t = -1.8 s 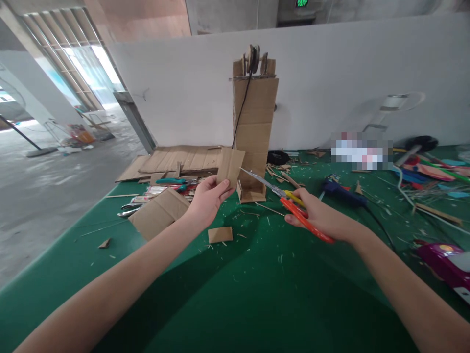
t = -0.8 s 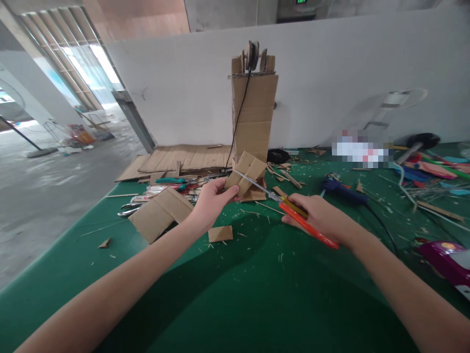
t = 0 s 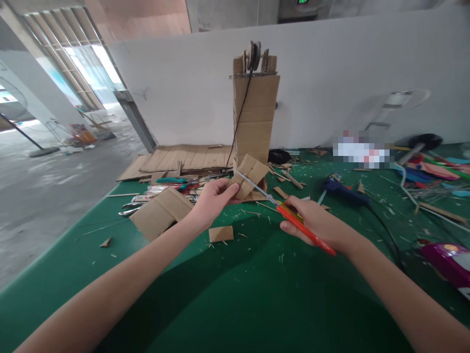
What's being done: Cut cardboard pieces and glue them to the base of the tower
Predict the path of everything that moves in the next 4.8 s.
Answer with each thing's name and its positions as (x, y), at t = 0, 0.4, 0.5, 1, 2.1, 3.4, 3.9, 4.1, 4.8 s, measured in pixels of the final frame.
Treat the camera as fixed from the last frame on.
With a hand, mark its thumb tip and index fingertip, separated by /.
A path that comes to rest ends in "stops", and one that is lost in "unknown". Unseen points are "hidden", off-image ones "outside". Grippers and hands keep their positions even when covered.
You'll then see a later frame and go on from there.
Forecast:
red and yellow scissors: (286, 211) (290, 215) (290, 215) (290, 214) (321, 200) stops
small cardboard piece with hole: (248, 176) (251, 179) (251, 178) (232, 182) (257, 220) (251, 200) (252, 200) (250, 199) (253, 207)
left hand: (242, 185)/(243, 189) (244, 186)/(244, 193) (244, 185)/(244, 191) (231, 179)/(226, 189) (253, 223)/(256, 219) (251, 207)/(252, 204) (252, 209)/(252, 208) (249, 209)/(249, 208) (250, 218)/(254, 218)
right hand: (278, 224)/(287, 218) (279, 222)/(285, 220) (279, 222)/(285, 220) (282, 224)/(297, 221) (284, 208)/(288, 206) (274, 218)/(275, 222) (272, 219)/(274, 226) (269, 219)/(270, 223) (263, 213)/(261, 223)

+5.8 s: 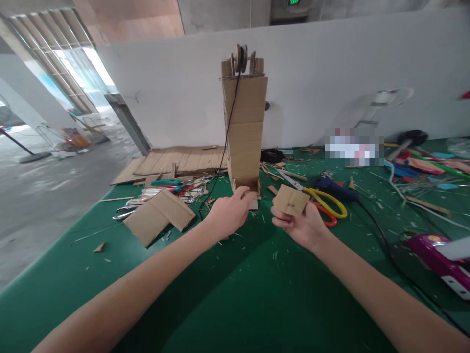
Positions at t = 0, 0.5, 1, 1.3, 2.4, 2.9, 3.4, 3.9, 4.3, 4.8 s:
small cardboard piece with hole: (291, 202) (283, 195) (268, 194) (267, 199) (265, 198) (265, 199) (268, 198) (268, 196) stops
small cardboard piece with hole: (253, 201) (254, 191) (249, 187) (252, 187) (249, 181) (251, 183) (256, 191) (262, 196) (261, 197) (265, 192)
left hand: (245, 206)/(253, 196) (250, 195)/(252, 192) (251, 194)/(259, 186) (252, 193)/(259, 189) (249, 190)/(255, 185) (249, 192)/(253, 191) (250, 200)/(252, 203) (258, 213)/(262, 206) (261, 208)/(260, 210) (263, 201)/(255, 177)
right hand: (284, 197)/(286, 200) (279, 194)/(285, 203) (272, 200)/(274, 212) (271, 204)/(275, 216) (270, 197)/(270, 209) (271, 200)/(267, 211) (273, 206)/(270, 213) (272, 206)/(270, 213) (270, 207)/(269, 213) (272, 202)/(272, 211)

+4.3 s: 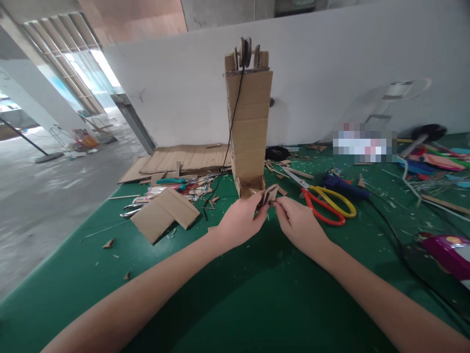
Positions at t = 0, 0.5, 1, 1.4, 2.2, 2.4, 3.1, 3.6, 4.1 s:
small cardboard piece with hole: (272, 194) (273, 191) (274, 197) (274, 196) (273, 194) (273, 196) (273, 198) (270, 202) (270, 207)
small cardboard piece with hole: (265, 195) (269, 190) (269, 196) (266, 198) (267, 196) (268, 197) (265, 198) (263, 202) (263, 207)
thin wooden stick: (265, 197) (264, 197) (263, 192) (266, 202) (262, 189) (261, 186) (259, 193) (256, 201) (257, 207)
left hand: (266, 206)/(264, 208) (267, 200)/(259, 175) (262, 193)/(268, 187) (267, 203)/(266, 197) (261, 190)/(265, 198) (261, 192)/(265, 195) (264, 211)/(272, 182) (268, 223)/(274, 190) (262, 221)/(270, 194)
right hand: (275, 205)/(274, 212) (277, 200)/(277, 210) (277, 197)/(276, 210) (281, 195)/(271, 191) (277, 198)/(276, 192) (278, 199)/(274, 191) (269, 207)/(270, 191) (268, 216)/(268, 195) (269, 217)/(263, 197)

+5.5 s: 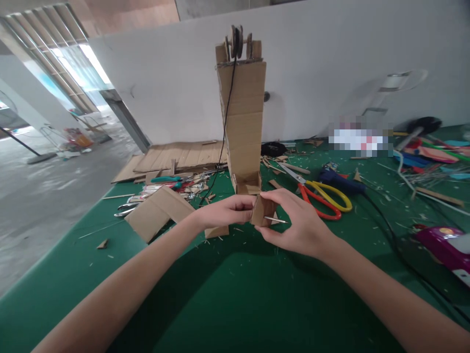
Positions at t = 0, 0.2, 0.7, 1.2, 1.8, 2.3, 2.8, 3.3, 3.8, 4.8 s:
small cardboard piece with hole: (269, 209) (270, 211) (263, 220) (263, 220) (263, 220) (263, 220) (263, 220) (271, 207) (275, 205) (275, 205)
small cardboard piece with hole: (258, 211) (259, 211) (286, 190) (265, 194) (262, 203) (261, 205) (254, 202) (248, 210) stops
thin wooden stick: (273, 220) (274, 223) (240, 202) (236, 225) (236, 225) (236, 225) (236, 225) (236, 225) (244, 219) (266, 213)
left hand: (261, 217)/(269, 219) (259, 215)/(260, 222) (230, 194)/(227, 201) (255, 197)/(255, 199) (253, 203)/(252, 201) (255, 203)/(251, 208) (251, 197)/(250, 198) (241, 208)/(242, 205) (231, 212)/(230, 217) (249, 216)/(242, 209)
right hand: (262, 225)/(259, 197) (263, 225)/(262, 197) (286, 192)/(273, 186) (267, 195)/(259, 196) (263, 203)/(258, 204) (261, 206)/(256, 208) (269, 209)/(256, 200) (276, 205)/(266, 196) (280, 194)/(273, 193) (272, 213)/(261, 211)

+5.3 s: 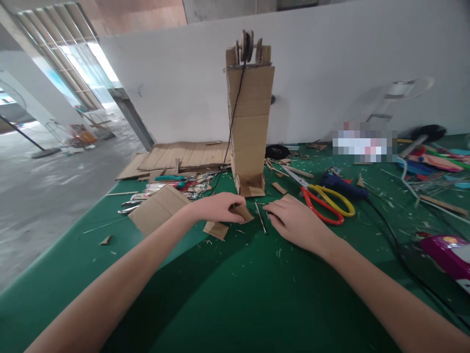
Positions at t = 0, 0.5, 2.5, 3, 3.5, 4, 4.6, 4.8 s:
small cardboard piece with hole: (244, 212) (245, 218) (240, 187) stops
blue hot glue gun: (344, 185) (344, 185) hidden (281, 203) (280, 204) (282, 205) (282, 205) (276, 207)
left hand: (246, 221)/(242, 217) (247, 224)/(247, 222) (240, 189)/(235, 187) (241, 190)/(237, 188) (242, 191)/(238, 189) (242, 191)/(239, 189) (241, 189)/(241, 189) (242, 190)/(242, 190)
right hand: (270, 215)/(263, 213) (273, 206)/(267, 204) unknown

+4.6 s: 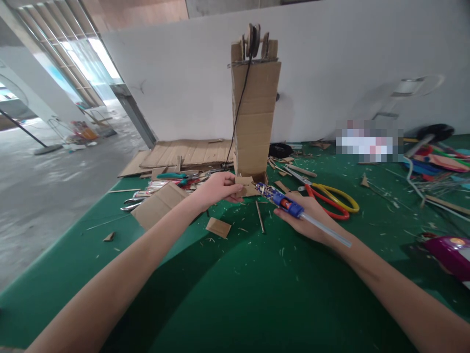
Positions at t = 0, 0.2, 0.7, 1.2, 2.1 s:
blue hot glue gun: (286, 204) (280, 205) (285, 206) (284, 206) (300, 192)
right hand: (274, 211)/(279, 209) (273, 213)/(277, 210) (276, 213)/(280, 212) (276, 214)/(279, 211) (282, 205)/(284, 209)

